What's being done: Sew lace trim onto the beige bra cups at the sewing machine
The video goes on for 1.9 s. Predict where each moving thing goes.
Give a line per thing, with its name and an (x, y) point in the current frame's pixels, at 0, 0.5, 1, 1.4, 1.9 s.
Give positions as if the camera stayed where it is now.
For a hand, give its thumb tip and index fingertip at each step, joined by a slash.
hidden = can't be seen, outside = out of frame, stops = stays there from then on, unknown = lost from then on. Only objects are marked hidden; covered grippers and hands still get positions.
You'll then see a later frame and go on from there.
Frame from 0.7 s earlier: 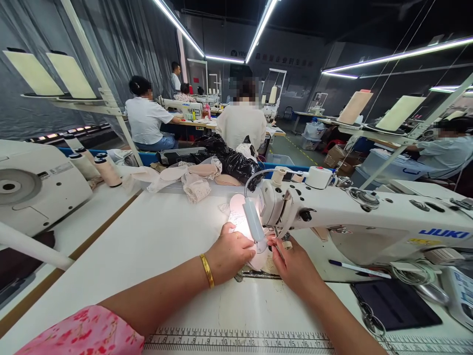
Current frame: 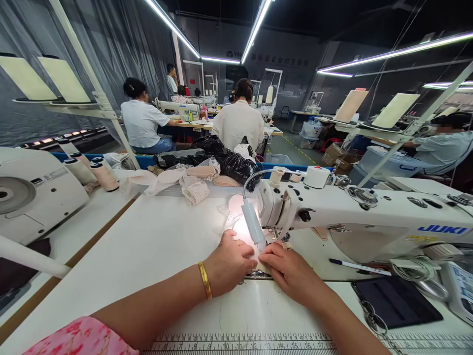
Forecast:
beige bra cup with lace trim: (253, 250) (244, 229) (239, 225) (239, 225) hidden
beige bra cup: (225, 181) (225, 181) (224, 189) (223, 248) (243, 249)
left hand: (245, 263)/(250, 268) (245, 243)/(244, 251) (227, 192)/(225, 190) (208, 242)/(214, 233) (246, 254)/(244, 258)
right hand: (273, 262)/(259, 263) (271, 257)/(255, 251) (270, 257)/(255, 254) (269, 256)/(257, 253) (269, 254)/(259, 253)

